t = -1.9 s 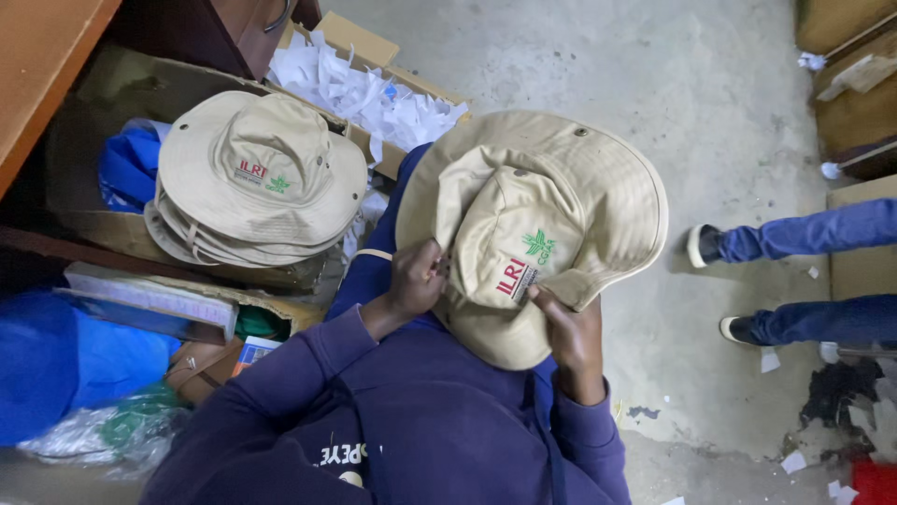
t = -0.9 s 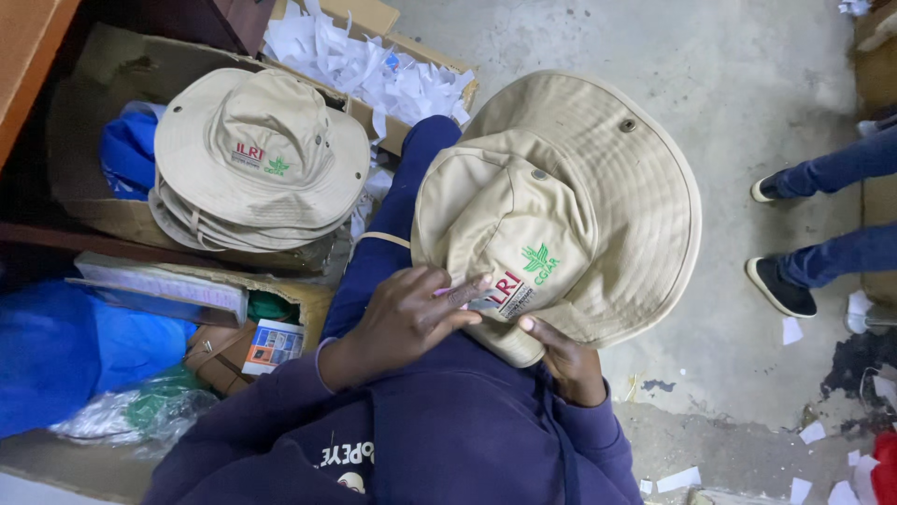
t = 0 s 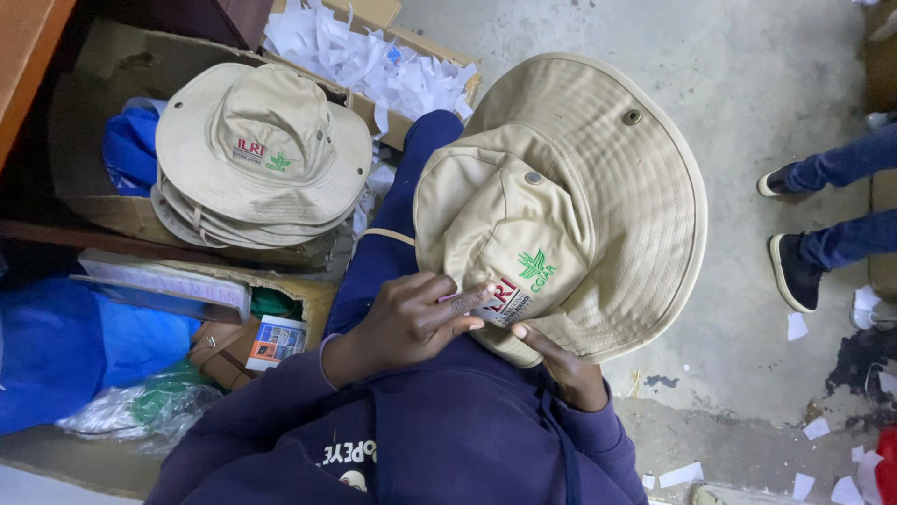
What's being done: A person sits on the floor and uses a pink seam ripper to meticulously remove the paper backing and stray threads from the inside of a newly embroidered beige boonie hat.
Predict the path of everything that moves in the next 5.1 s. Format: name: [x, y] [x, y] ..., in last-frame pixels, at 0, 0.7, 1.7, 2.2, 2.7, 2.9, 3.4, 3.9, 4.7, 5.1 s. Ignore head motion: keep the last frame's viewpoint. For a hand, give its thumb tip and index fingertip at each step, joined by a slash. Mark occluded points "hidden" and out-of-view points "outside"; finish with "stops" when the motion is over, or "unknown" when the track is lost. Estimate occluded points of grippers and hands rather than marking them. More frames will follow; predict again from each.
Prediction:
beige boonie hat: [558, 209] [553, 212] [556, 209] [556, 212] [557, 214] [554, 212] [554, 211] [552, 211] [577, 227] [578, 212]
pink seam ripper: [460, 300] [469, 305] [471, 300] [471, 302] [473, 300] [475, 304] [475, 300] [472, 300] [483, 291] [486, 293]
left hand: [482, 330]/[493, 299] [480, 325]/[492, 305] [483, 323]/[497, 295] [482, 323]/[496, 294] [487, 324]/[499, 294] [481, 322]/[492, 298] [478, 317]/[490, 296] [482, 318]/[491, 301] [495, 315]/[504, 290] [498, 318]/[505, 291]
right hand: [508, 324]/[503, 325] [510, 320]/[504, 320] [515, 328]/[514, 323] [513, 318]/[505, 311] [515, 331]/[510, 322] [515, 325]/[510, 321] [510, 323]/[507, 324] [526, 320]/[515, 322] [643, 344]/[599, 269] [557, 306]/[554, 316]

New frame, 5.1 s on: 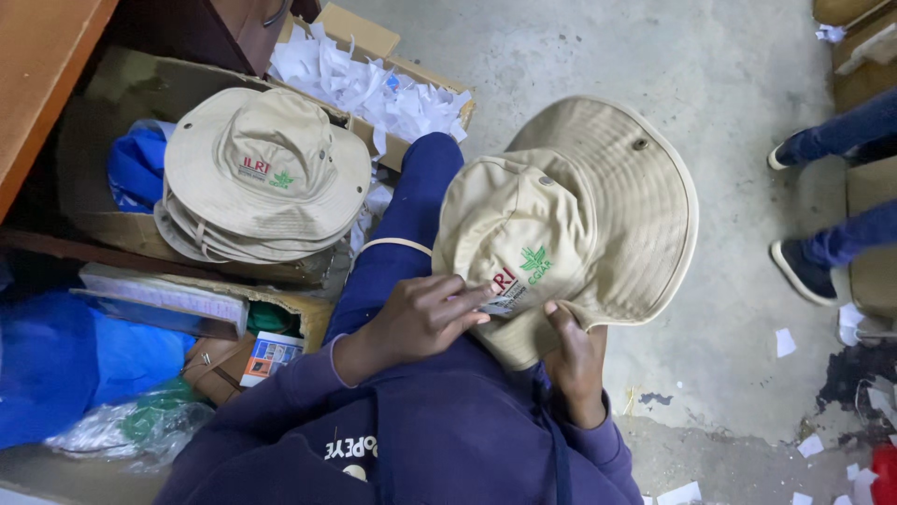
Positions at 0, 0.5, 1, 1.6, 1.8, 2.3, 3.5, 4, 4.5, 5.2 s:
beige boonie hat: [563, 227] [537, 211] [527, 205] [523, 209] [523, 210] [523, 211] [533, 211] stops
right hand: [546, 316]/[543, 326] [543, 297]/[538, 279] [538, 297]/[538, 272] [535, 299]/[528, 276] [535, 297]/[531, 274] [534, 304]/[531, 278] [528, 309]/[535, 279] stops

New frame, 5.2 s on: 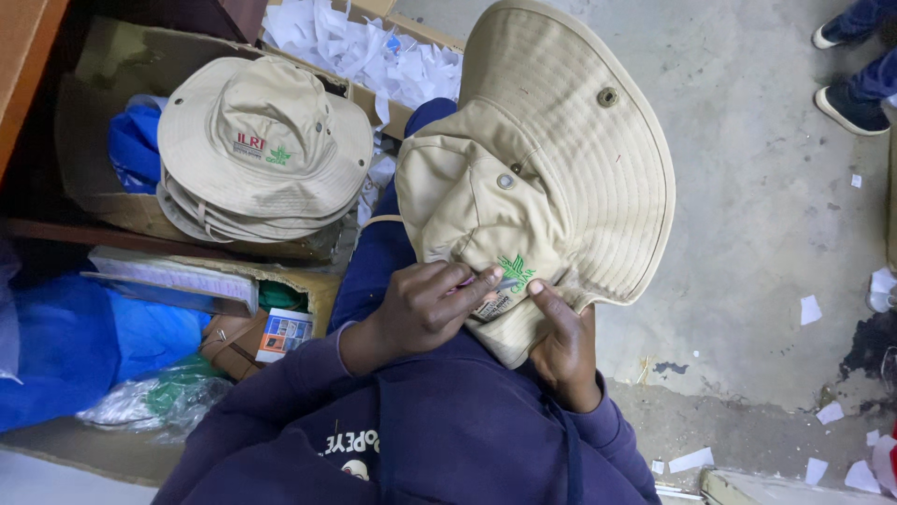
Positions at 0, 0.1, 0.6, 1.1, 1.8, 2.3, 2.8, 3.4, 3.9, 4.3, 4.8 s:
pink seam ripper: [484, 283] [485, 284] [483, 281] [481, 288] [482, 290] [482, 286] [483, 289] [475, 283] [478, 276] [457, 284] [463, 289]
left hand: [492, 301]/[505, 281] [489, 302]/[506, 283] [492, 299]/[503, 280] [494, 309]/[501, 282] [497, 310]/[506, 285] [489, 305]/[498, 287] [490, 311]/[497, 287] [489, 303]/[500, 279] [481, 296]/[483, 275] [478, 308]/[485, 284] [479, 309]/[487, 286]
right hand: [531, 289]/[539, 258] [531, 289]/[536, 260] [541, 294]/[546, 267] [535, 295]/[542, 265] [530, 291]/[538, 259] [529, 295]/[538, 262] [524, 291]/[531, 262] [525, 290]/[531, 262] [532, 284]/[520, 267] [526, 293]/[525, 264] [518, 295]/[520, 259]

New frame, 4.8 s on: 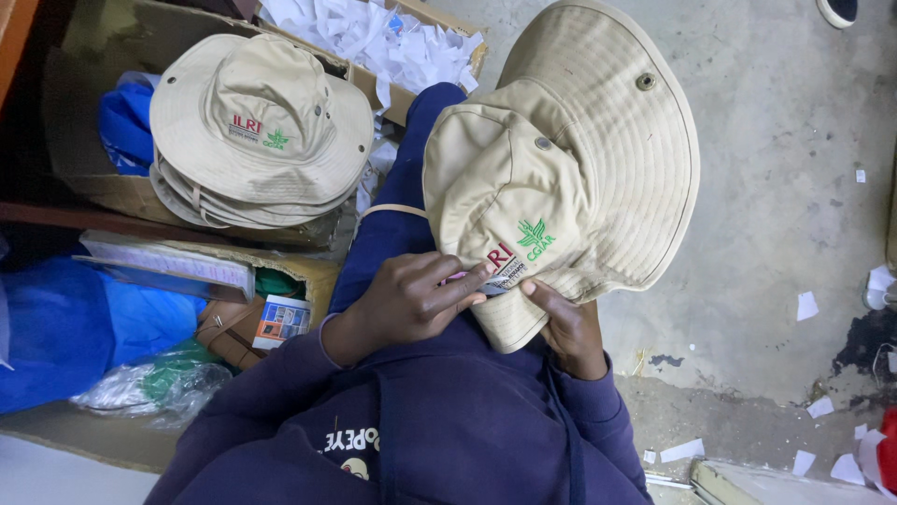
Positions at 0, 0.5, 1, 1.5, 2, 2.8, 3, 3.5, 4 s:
beige boonie hat: [558, 173] [558, 172] [552, 173] [556, 175] [563, 174] [539, 202] [538, 205] stops
pink seam ripper: [469, 282] [469, 279] [466, 277] [459, 282] [474, 322] [467, 290] stops
left hand: [485, 303]/[494, 279] [485, 303]/[488, 285] [482, 299]/[493, 281] [474, 305]/[477, 285] [486, 341]/[502, 312] [476, 311]/[493, 285] [478, 310]/[490, 284] [476, 312]/[491, 287] [477, 316]/[493, 292]
right hand: [524, 289]/[528, 252] [522, 289]/[524, 257] [516, 292]/[515, 263] [527, 294]/[517, 264] [553, 286]/[528, 254] [568, 296]/[549, 271] [529, 307]/[521, 274] [525, 299]/[525, 267] [524, 299]/[520, 266]

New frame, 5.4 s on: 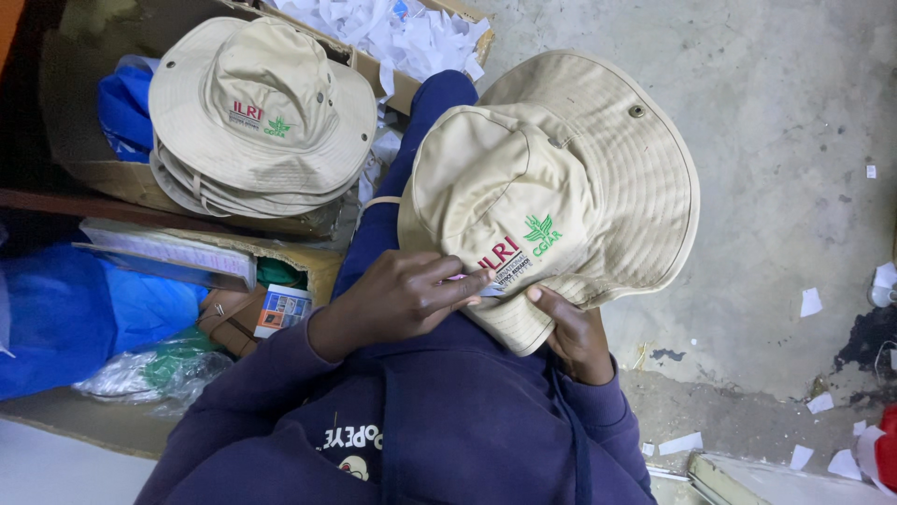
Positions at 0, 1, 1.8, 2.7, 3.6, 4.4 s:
right hand: [532, 297]/[529, 274] [523, 311]/[521, 293] [513, 304]/[512, 293] [515, 308]/[516, 285] stops

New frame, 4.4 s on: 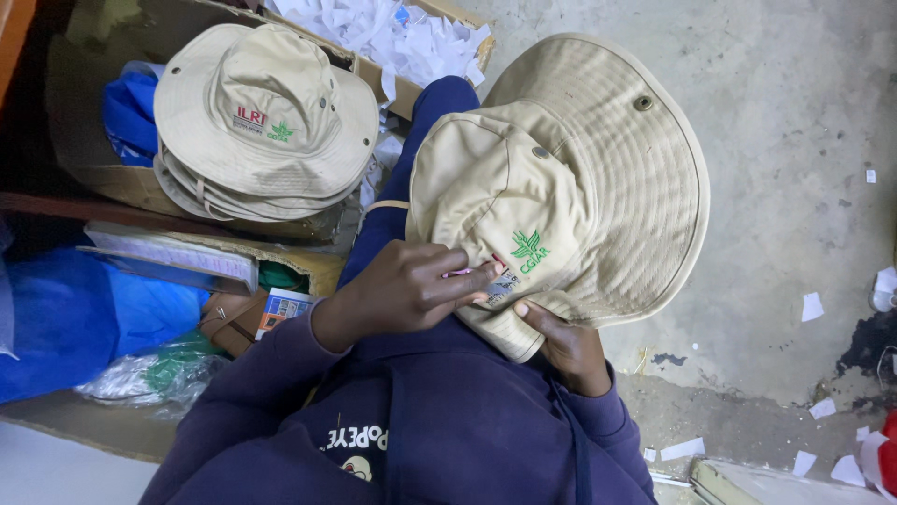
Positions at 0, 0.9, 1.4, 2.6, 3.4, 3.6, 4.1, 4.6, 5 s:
beige boonie hat: [556, 196] [470, 179] [481, 178] [485, 171] [483, 170] [491, 162] [494, 161] [496, 177] [506, 134]
pink seam ripper: [471, 278] [454, 203] [474, 202] [515, 173] [434, 98] [413, 78] [358, 27] outside outside
piece of white paper backing: hidden [485, 228] [485, 228] [530, 201] [531, 253] [544, 185] [381, 13] hidden hidden
left hand: [487, 305]/[495, 288] [459, 211]/[469, 210] [478, 217]/[475, 214] [499, 197]/[507, 187] [529, 256]/[530, 260] [525, 182]/[524, 192] [379, 4]/[373, 17] outside [447, 3]/[446, 28]
right hand: [516, 313]/[520, 289] [481, 289]/[478, 266] [506, 252]/[517, 205] [521, 199]/[533, 195] [486, 225]/[500, 193] [513, 204]/[526, 191] [503, 202]/[506, 203] [503, 217]/[523, 218] [520, 163]/[530, 170]

